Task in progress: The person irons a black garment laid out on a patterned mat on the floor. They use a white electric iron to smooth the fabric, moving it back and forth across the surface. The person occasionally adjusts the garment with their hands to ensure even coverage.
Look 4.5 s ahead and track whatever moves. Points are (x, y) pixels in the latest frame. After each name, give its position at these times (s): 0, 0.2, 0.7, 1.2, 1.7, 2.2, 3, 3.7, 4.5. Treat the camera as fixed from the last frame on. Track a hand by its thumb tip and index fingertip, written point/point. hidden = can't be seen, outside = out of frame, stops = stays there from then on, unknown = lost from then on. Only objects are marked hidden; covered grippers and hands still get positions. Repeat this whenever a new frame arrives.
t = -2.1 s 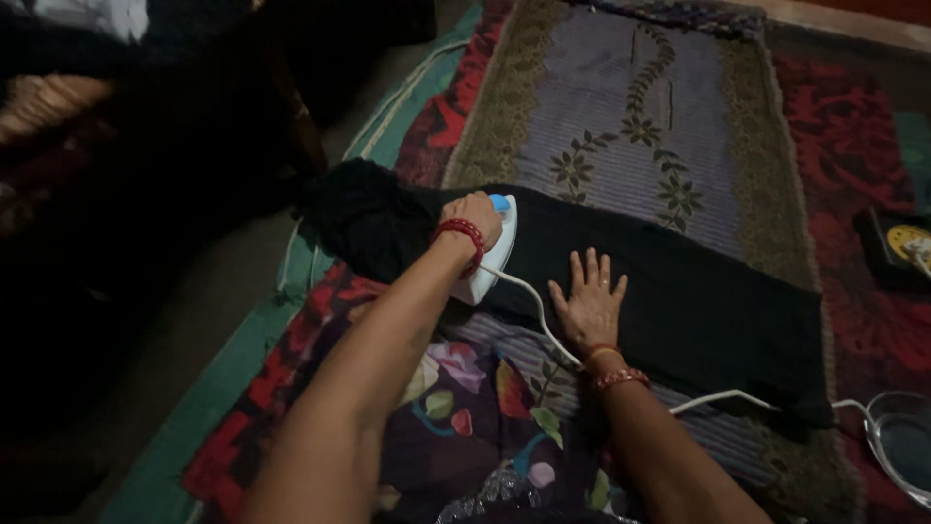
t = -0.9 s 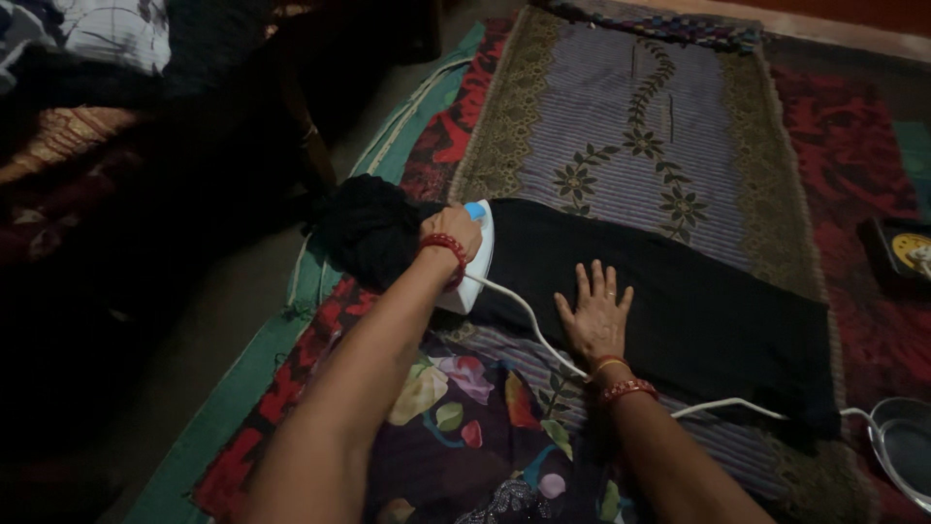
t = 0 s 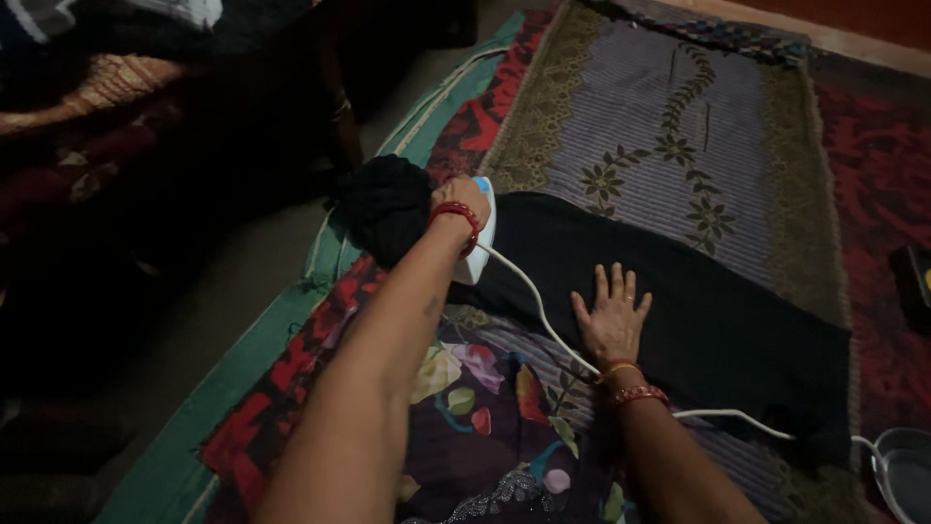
white and blue electric iron: (474, 231) (470, 241) (464, 241) (456, 240) (424, 235) (447, 241) (484, 238) (494, 248) (510, 263)
left hand: (475, 197)/(466, 194) (475, 203)/(464, 201) (465, 201)/(454, 199) (454, 202)/(446, 198) (416, 198)/(406, 192) (445, 203)/(437, 201) (488, 203)/(482, 200) (500, 210)/(492, 210) (529, 230)/(508, 223)

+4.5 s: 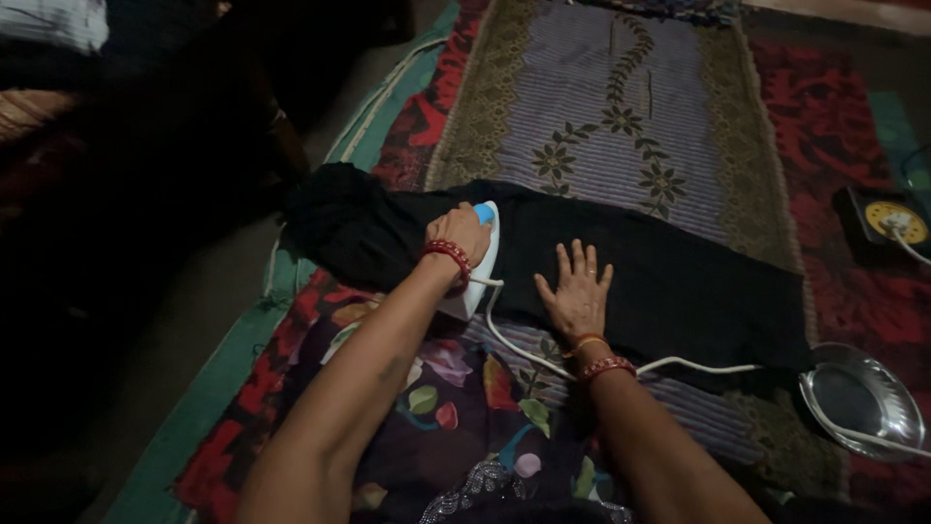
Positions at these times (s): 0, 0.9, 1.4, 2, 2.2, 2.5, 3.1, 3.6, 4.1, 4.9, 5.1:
white and blue electric iron: (473, 261) (489, 233) (516, 250) (508, 250) (500, 254) (516, 261) (570, 264) (595, 259) (624, 264) (645, 268) (653, 275)
left hand: (487, 225)/(467, 220) (497, 200)/(476, 197) (529, 217)/(507, 210) (501, 207)/(500, 220) (473, 231)/(474, 216) (495, 240)/(493, 226) (514, 258)/(517, 222) (528, 285)/(515, 229) (532, 304)/(524, 232) (575, 280)/(575, 243) (576, 279)/(576, 242)
right hand: (536, 277)/(563, 245) (535, 274)/(561, 242) (539, 275)/(563, 242) (509, 209)/(526, 209) (492, 215)/(523, 198) (516, 226)/(538, 203) (573, 225)/(588, 206) (593, 221)/(610, 196) (628, 233)/(642, 211) (653, 232)/(673, 212) (658, 241)/(677, 224)

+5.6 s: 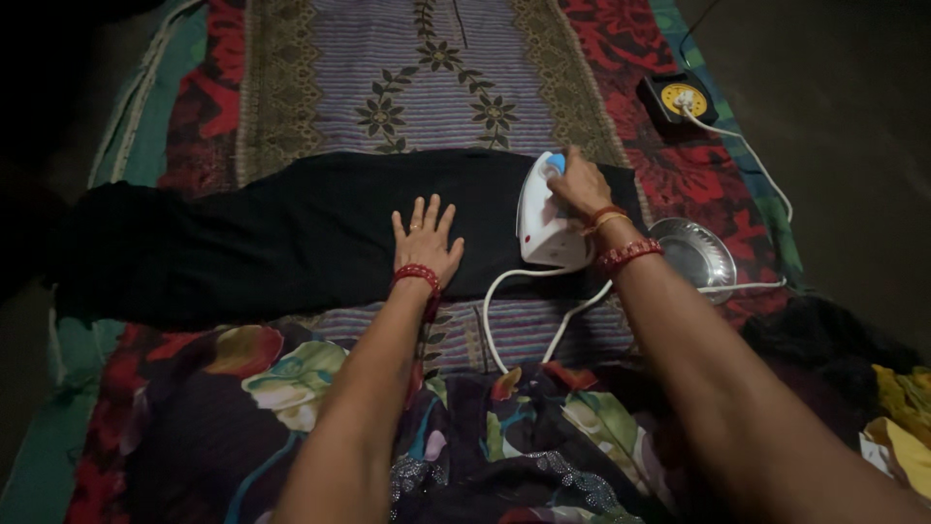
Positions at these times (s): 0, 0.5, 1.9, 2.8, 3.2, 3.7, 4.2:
white and blue electric iron: (551, 214) (570, 214) (612, 216) (623, 216) (639, 219) (653, 226) (671, 232)
left hand: (460, 241)/(449, 204) (511, 229)/(508, 197) (556, 236)/(560, 204) (576, 235)/(577, 201) stops
right hand: (553, 178)/(567, 157) (574, 184)/(587, 163) (620, 189)/(630, 164) (633, 189)/(649, 155) (648, 194)/(663, 167) (662, 200)/(672, 175) (683, 206)/(698, 181)

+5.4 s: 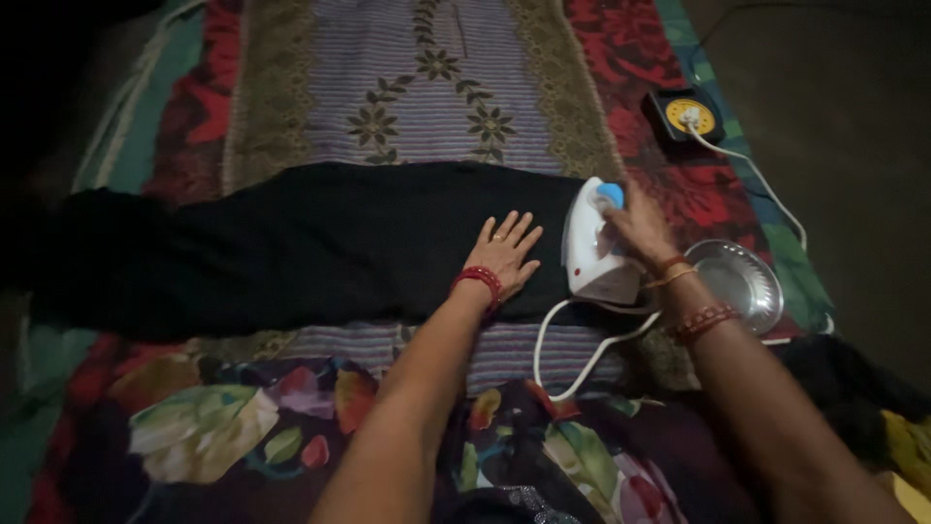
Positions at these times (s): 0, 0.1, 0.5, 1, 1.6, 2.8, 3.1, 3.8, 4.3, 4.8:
white and blue electric iron: (601, 243) (604, 244) (582, 246) (566, 282) stops
black garment: (352, 245) (352, 245) (352, 245) (352, 245) (352, 245) (352, 245) (352, 245) (352, 245) (360, 267) (363, 263)
left hand: (537, 264)/(539, 228) (522, 266)/(521, 228) (495, 261)/(484, 221) (479, 265)/(474, 224) (393, 255)/(390, 217) (264, 260)/(253, 222) (234, 249)/(226, 215) (160, 243)/(138, 205) (144, 250)/(71, 252) (136, 213)/(155, 200)
right hand: (606, 209)/(618, 181) (607, 205)/(622, 178) (595, 199)/(609, 176) (533, 226)/(546, 188) (392, 248)/(404, 215) (269, 262)/(280, 223) (243, 257)/(250, 219) (209, 265)/(202, 220) (157, 278)/(148, 216) (160, 253)/(178, 211)

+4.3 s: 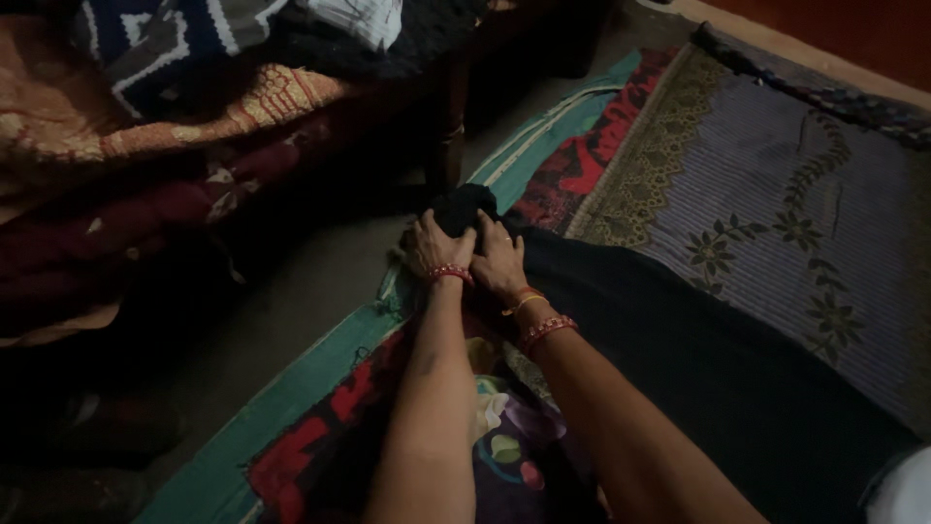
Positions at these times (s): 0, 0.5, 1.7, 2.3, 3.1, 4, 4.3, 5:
black garment: (618, 329) (622, 327) (637, 338) (652, 342) (677, 351) (690, 356) (695, 350) (699, 355)
left hand: (469, 230)/(428, 209) (483, 204)/(495, 200) (505, 216)/(462, 215) (547, 177)/(554, 183) (634, 325)/(611, 301) (642, 341)/(652, 316) (650, 383)/(677, 347) (649, 352)/(657, 341)
right hand: (462, 252)/(481, 208) (477, 237)/(497, 213) (506, 284)/(494, 258) (547, 299)/(545, 285) (662, 350)/(657, 351) (707, 322)/(739, 299) (667, 303)/(699, 279) (732, 293)/(752, 274)

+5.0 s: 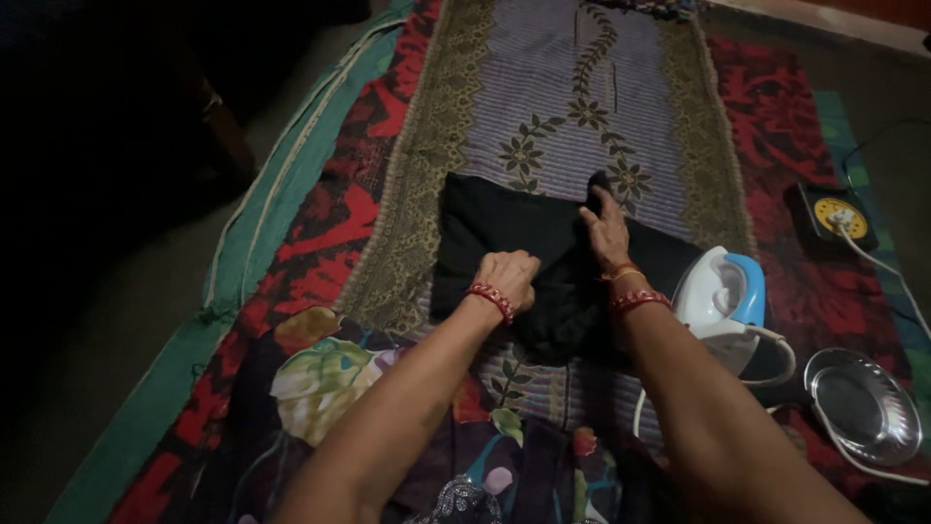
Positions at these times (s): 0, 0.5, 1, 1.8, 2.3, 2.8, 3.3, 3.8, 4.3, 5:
white and blue electric iron: (720, 309) (720, 309) (720, 309) (720, 309) (706, 308) (593, 280) (565, 288) (559, 289) (580, 277) (571, 297)
left hand: (524, 286)/(529, 272) (581, 324)/(587, 313) (598, 319)/(594, 295) (565, 310)/(561, 261) (571, 321)/(576, 281) (569, 322)/(560, 263) stops
right hand: (583, 209)/(596, 188) (577, 258)/(585, 213) (594, 238)/(601, 211) (667, 277)/(701, 243) (728, 269)/(740, 259) (630, 251)/(637, 246) (624, 246)/(628, 225) (619, 232)/(625, 229) (626, 233)/(637, 228) (623, 252)/(634, 245)

